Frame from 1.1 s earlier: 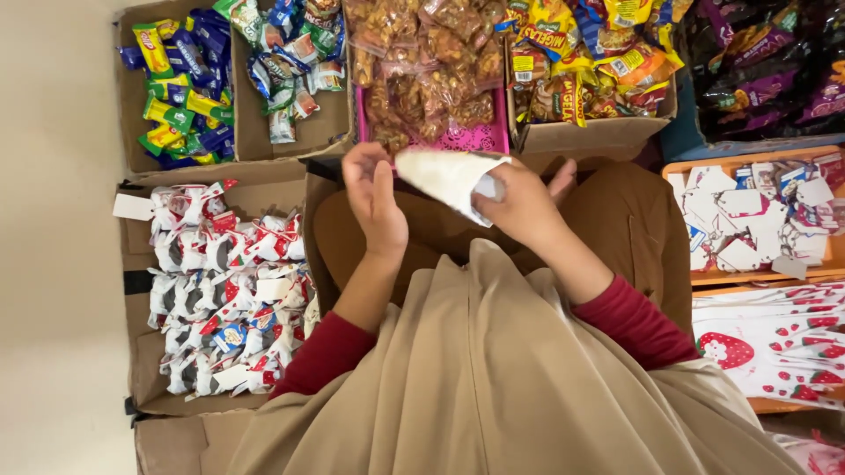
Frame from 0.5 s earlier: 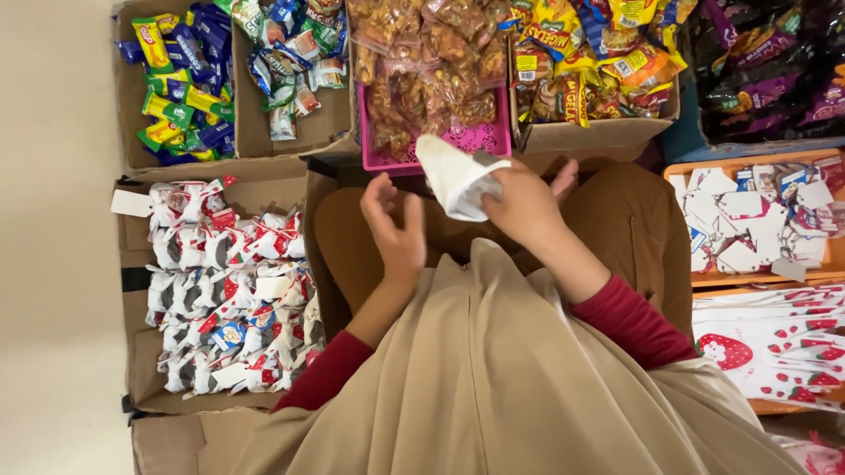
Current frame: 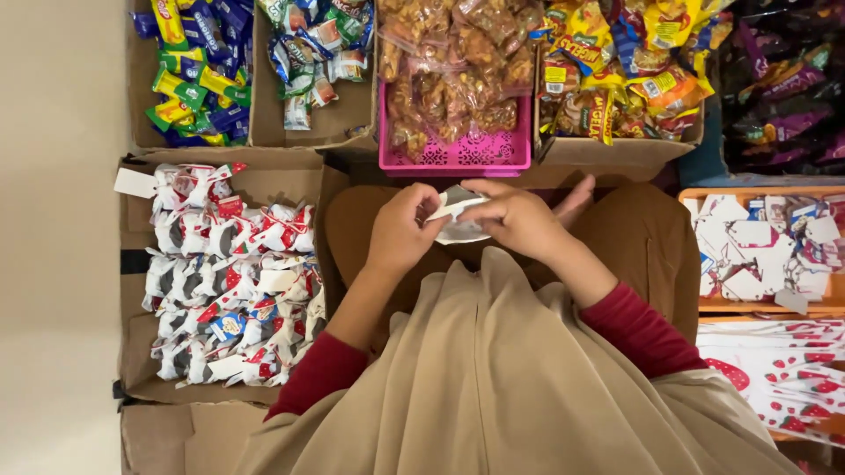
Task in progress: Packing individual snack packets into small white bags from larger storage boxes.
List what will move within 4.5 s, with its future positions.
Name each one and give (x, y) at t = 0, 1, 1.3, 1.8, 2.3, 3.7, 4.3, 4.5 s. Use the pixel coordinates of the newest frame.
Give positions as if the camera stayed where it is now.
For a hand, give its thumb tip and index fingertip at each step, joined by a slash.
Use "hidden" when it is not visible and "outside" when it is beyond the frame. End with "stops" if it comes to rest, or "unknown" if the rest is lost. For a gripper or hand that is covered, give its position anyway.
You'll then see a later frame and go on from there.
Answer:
small white bag: (458, 216) (388, 188) (396, 188) (390, 200) (388, 217) (332, 184) stops
clear packet of brown snacks: (494, 116) (470, 102) (480, 110) (447, 158) (376, 193) (334, 188) (327, 188) (326, 187)
small green and white snack packet: (322, 91) (322, 91) (322, 91) (322, 91) (322, 91) (322, 91) (317, 82) (297, 99)
left hand: (443, 216)/(436, 204) (357, 184)/(354, 182) (369, 181)/(362, 180) (361, 193)/(354, 195) (358, 195)/(352, 195) (308, 183)/(305, 185) stops
right hand: (484, 225)/(463, 220) (474, 127)/(474, 109) (513, 105)/(510, 101) (467, 111)/(440, 132) (385, 210)/(375, 175) (341, 114)/(328, 106) (342, 106)/(329, 90) (322, 110)/(311, 100)

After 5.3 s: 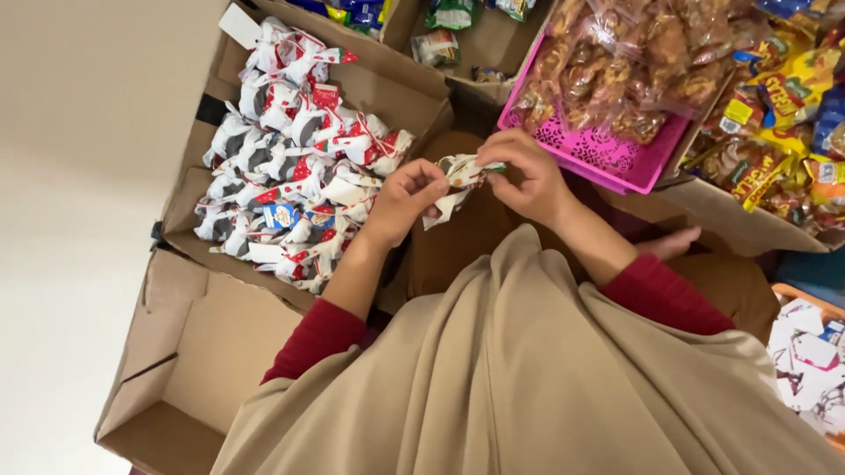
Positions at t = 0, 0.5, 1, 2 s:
small green and white snack packet: (469, 169) (464, 192) (466, 177) hidden
left hand: (446, 181)/(444, 179) (440, 189)/(440, 188) (456, 198)/(455, 191) (459, 212)/(460, 206)
right hand: (487, 174)/(479, 162) (481, 189)/(470, 184) (483, 184)/(466, 156) (481, 183)/(482, 166)

